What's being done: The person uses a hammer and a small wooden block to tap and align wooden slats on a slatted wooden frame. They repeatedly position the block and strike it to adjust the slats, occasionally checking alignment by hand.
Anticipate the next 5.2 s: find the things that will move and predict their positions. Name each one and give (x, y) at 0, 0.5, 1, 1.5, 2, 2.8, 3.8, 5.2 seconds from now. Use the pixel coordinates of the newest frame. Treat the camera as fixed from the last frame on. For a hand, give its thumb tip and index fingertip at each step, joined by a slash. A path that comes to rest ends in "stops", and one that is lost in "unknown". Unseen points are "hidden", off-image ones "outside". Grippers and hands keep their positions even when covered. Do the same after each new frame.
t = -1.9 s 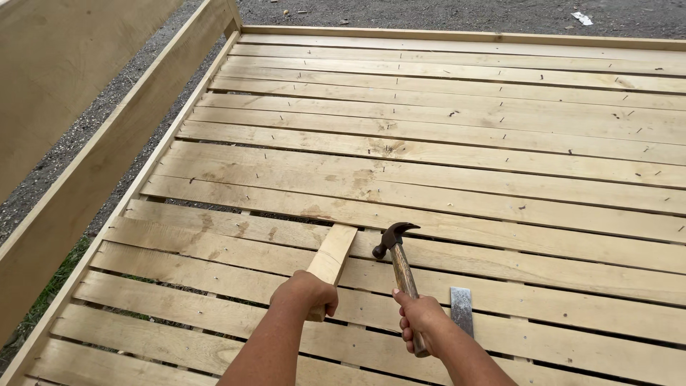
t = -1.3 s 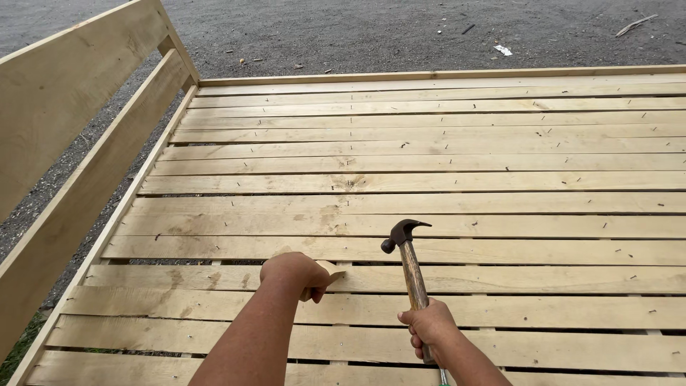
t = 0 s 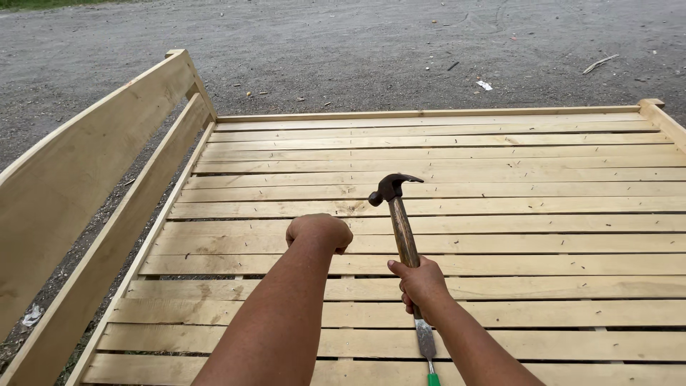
claw hammer with wooden handle: (404, 233) (390, 195) (384, 187) (390, 192) (384, 211) (383, 264) (373, 260) (348, 250)
small wooden block: hidden (337, 201) (334, 181) (345, 195) (340, 224) (335, 258) (336, 253) (328, 241)
long pale wooden slat: (429, 265) (429, 265) (429, 265) (429, 265) (429, 265) (429, 265) (429, 265) (392, 267)
left hand: (335, 246)/(334, 250) (321, 205)/(324, 207) (324, 181)/(327, 187) (325, 195)/(330, 199) (341, 230)/(336, 237) (327, 267)/(323, 273) (338, 248)/(335, 254) (339, 243)/(328, 224)
right hand: (388, 264)/(399, 273) (374, 232)/(386, 242) (369, 228)/(380, 236) (378, 233)/(388, 241) (375, 247)/(384, 253) (372, 293)/(382, 300) (360, 287)/(367, 295) (342, 288)/(350, 288)

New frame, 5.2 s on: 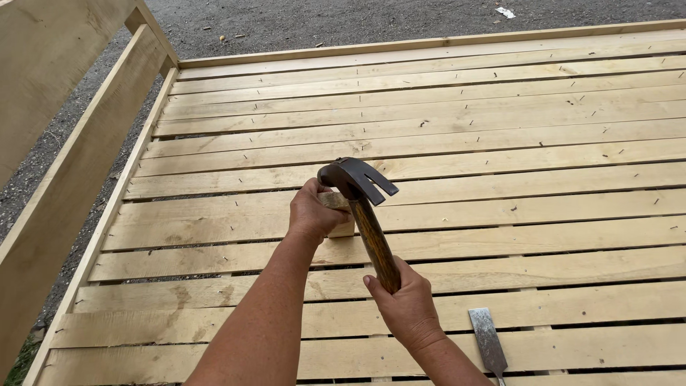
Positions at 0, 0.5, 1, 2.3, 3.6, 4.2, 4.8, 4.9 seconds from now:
claw hammer with wooden handle: (369, 225) (372, 233) (371, 236) (409, 211) (371, 224) (379, 232) (416, 249) (413, 257)
small wooden block: (339, 214) (340, 217) (339, 219) (356, 207) (340, 215) (342, 216) (352, 224) (353, 225)
long pale wooden slat: (429, 246) (425, 246) (423, 247) (406, 247) (410, 247) (413, 246) (420, 246) (419, 247)
left hand: (353, 216)/(337, 192) (352, 212)/(338, 194) (351, 212)/(338, 194) (357, 200)/(347, 198) (344, 221)/(336, 203) (343, 221)/(334, 200) (354, 198)/(343, 194) (355, 202)/(345, 203)
right hand: (364, 276)/(374, 274) (373, 279)/(384, 279) (376, 277)/(385, 271) (389, 253)/(401, 257) (378, 277)/(388, 276) (382, 275)/(392, 271) (413, 293)/(425, 289) (412, 299)/(425, 297)

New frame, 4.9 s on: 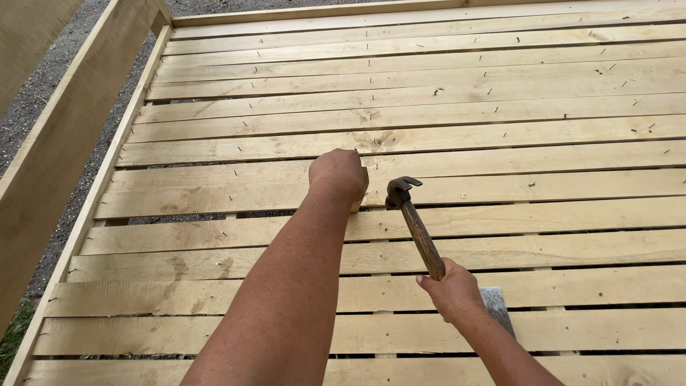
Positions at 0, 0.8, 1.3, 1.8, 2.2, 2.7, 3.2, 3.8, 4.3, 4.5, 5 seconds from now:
claw hammer with wooden handle: (419, 234) (406, 243) (411, 232) (417, 200) (421, 242) (415, 243) (414, 240) (411, 243) (412, 248) (412, 248) (414, 242)
small wooden block: (358, 198) (369, 207) (360, 204) (361, 201) (363, 204) (365, 201) (370, 200) (345, 184) (358, 172) (359, 170) (373, 149)
long pale wooden slat: (429, 222) (417, 223) stops
left hand: (361, 174)/(350, 175) (352, 215)/(355, 213) (344, 212)/(349, 211) (345, 210)/(348, 208) (345, 212)/(349, 209) (352, 210)/(353, 207) (356, 207)/(357, 202) (335, 159)/(334, 150) (347, 162)/(345, 161) (348, 167)/(347, 149) (371, 144)/(378, 117)
right hand: (417, 276)/(430, 274) (415, 288)/(428, 292) (410, 270)/(420, 269) (403, 246)/(415, 248) (425, 286)/(437, 284) (420, 289)/(430, 283) (421, 287)/(429, 279) (418, 286)/(427, 280) (422, 295)/(429, 287) (421, 297)/(427, 286) (407, 283)/(419, 289)

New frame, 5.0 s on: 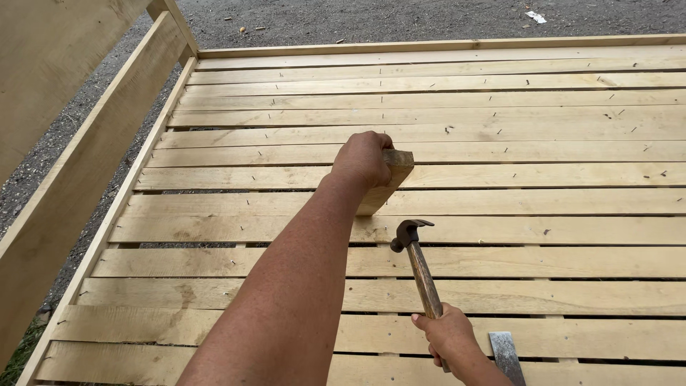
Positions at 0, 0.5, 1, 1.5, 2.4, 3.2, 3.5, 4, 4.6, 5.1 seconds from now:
claw hammer with wooden handle: (421, 277) (430, 145) (393, 166) (400, 158) (382, 187) (374, 186) (383, 192) (430, 254) (425, 261) (414, 263)
small wooden block: (384, 183) (372, 179) (366, 184) (368, 186) (356, 190) (357, 193) (356, 193) (377, 193) (381, 197) (385, 190)
long pale wooden slat: (429, 229) (429, 229) (436, 226) (430, 228) (423, 229) (423, 230) (427, 230) (425, 229) (423, 230) (411, 232)
left hand: (381, 178)/(389, 152) (382, 174)/(372, 151) (375, 175)/(366, 155) (370, 188)/(363, 171) (356, 193)/(350, 175) (357, 197)/(349, 178) (356, 200)/(349, 177) (371, 185)/(368, 178) (377, 194)/(370, 198) (378, 191)/(372, 194)
right hand: (413, 319)/(425, 325) (407, 211)/(422, 221) (396, 220)/(408, 221) (397, 228)/(411, 230) (388, 243)/(399, 232) (387, 247)/(399, 235) (397, 254)/(408, 244) (430, 303)/(442, 298) (426, 308)/(439, 304) (419, 306)/(430, 306)

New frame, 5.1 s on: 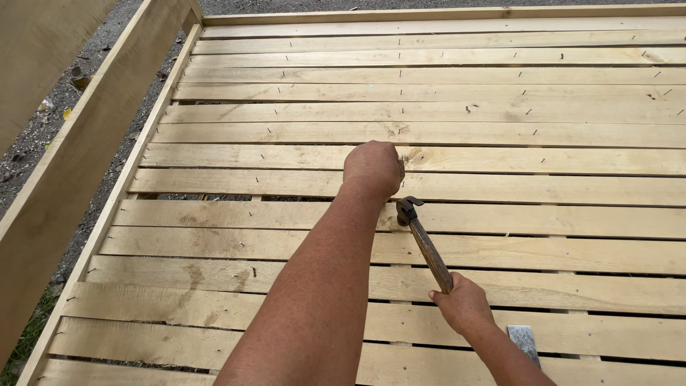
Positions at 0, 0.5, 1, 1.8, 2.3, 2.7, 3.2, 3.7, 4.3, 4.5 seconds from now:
claw hammer with wooden handle: (426, 248) (428, 239) (431, 238) (441, 257) (444, 218) (440, 213) (426, 263) (451, 281) (462, 287) (486, 288)
small wooden block: (400, 172) (379, 183) (381, 181) (367, 190) (374, 180) (370, 190) (397, 187) (388, 208) (377, 231) (378, 233)
long pale wooden slat: (429, 218) (475, 203) stops
long pale wooden slat: (429, 188) (429, 188) (429, 188) (423, 189) (483, 177) stops
left hand: (393, 173)/(386, 175) (374, 172)/(373, 175) (376, 175)/(374, 176) (360, 165)/(355, 155) (372, 157)/(370, 148) (364, 171)/(360, 158) (386, 179)/(383, 174) (388, 210)/(386, 204) (365, 236)/(362, 226) (368, 237)/(356, 223)
right hand: (429, 291)/(441, 291) (433, 278)/(443, 270) (434, 280)/(444, 270) (445, 304)/(456, 295) (430, 258)/(446, 256) (432, 256)/(445, 257) (427, 311)/(433, 302) (442, 321)/(456, 328) (459, 330)/(473, 324) (479, 330)/(491, 330)

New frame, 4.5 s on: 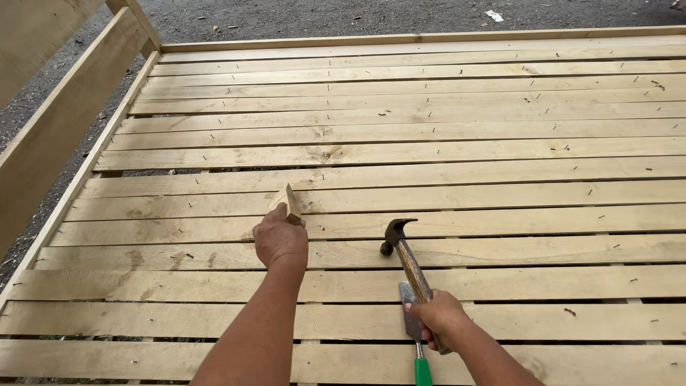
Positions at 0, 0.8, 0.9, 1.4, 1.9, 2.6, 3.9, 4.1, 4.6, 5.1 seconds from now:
claw hammer with wooden handle: (413, 270) (474, 244) (474, 245) (451, 215) (453, 217) (449, 209) (445, 212) (446, 204) (444, 177) (438, 178)
small wooden block: (286, 208) (331, 241) (335, 251) stops
left hand: (302, 227)/(292, 216) (333, 283)/(289, 275) (356, 267)/(323, 237) (416, 232)/(386, 195) (427, 233)/(401, 203) (427, 238)/(402, 208) (420, 247)/(397, 218) (416, 252)/(393, 225) (419, 251)/(395, 213) (413, 216)/(382, 192)
right hand: (406, 307)/(419, 308) (466, 275)/(485, 276) (466, 275)/(486, 276) (448, 247)/(467, 218) (434, 233)/(469, 201) (445, 221)/(463, 202) (439, 225)/(462, 206) (441, 219)/(464, 201) (439, 191)/(455, 179) (436, 195)/(451, 182)

